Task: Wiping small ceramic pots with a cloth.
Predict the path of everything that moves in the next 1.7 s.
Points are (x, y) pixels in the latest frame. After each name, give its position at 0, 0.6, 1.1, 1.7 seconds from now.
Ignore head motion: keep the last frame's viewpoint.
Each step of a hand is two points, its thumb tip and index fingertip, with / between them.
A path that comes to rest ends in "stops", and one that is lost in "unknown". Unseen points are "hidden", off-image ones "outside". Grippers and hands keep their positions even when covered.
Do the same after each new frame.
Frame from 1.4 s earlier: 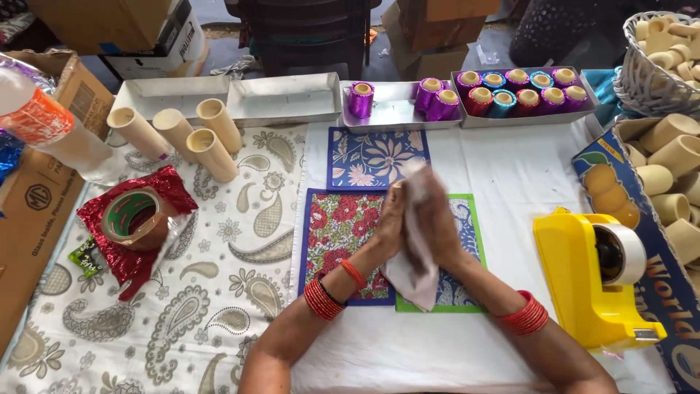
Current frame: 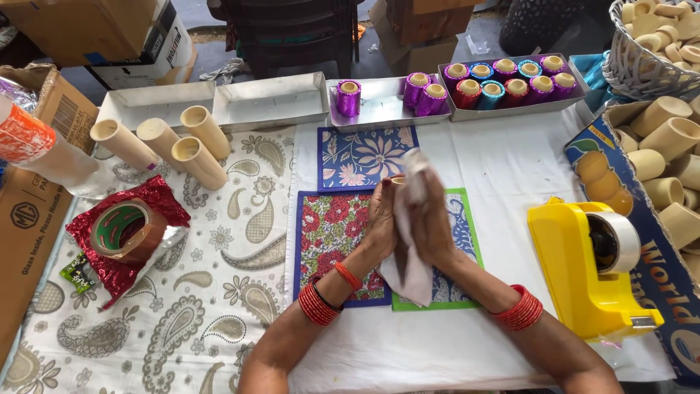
pale pinkish-white cloth: (412, 235) (403, 237) (412, 234) (507, 175)
small beige cylindrical pot: (396, 188) (399, 196) (401, 203) hidden
left hand: (385, 183)/(405, 175) (374, 187)/(402, 182) (386, 183)/(407, 186) (429, 223)/(414, 191)
right hand: (416, 196)/(427, 166) (397, 209)/(403, 179) (426, 184)/(429, 161) (464, 161)/(484, 138)

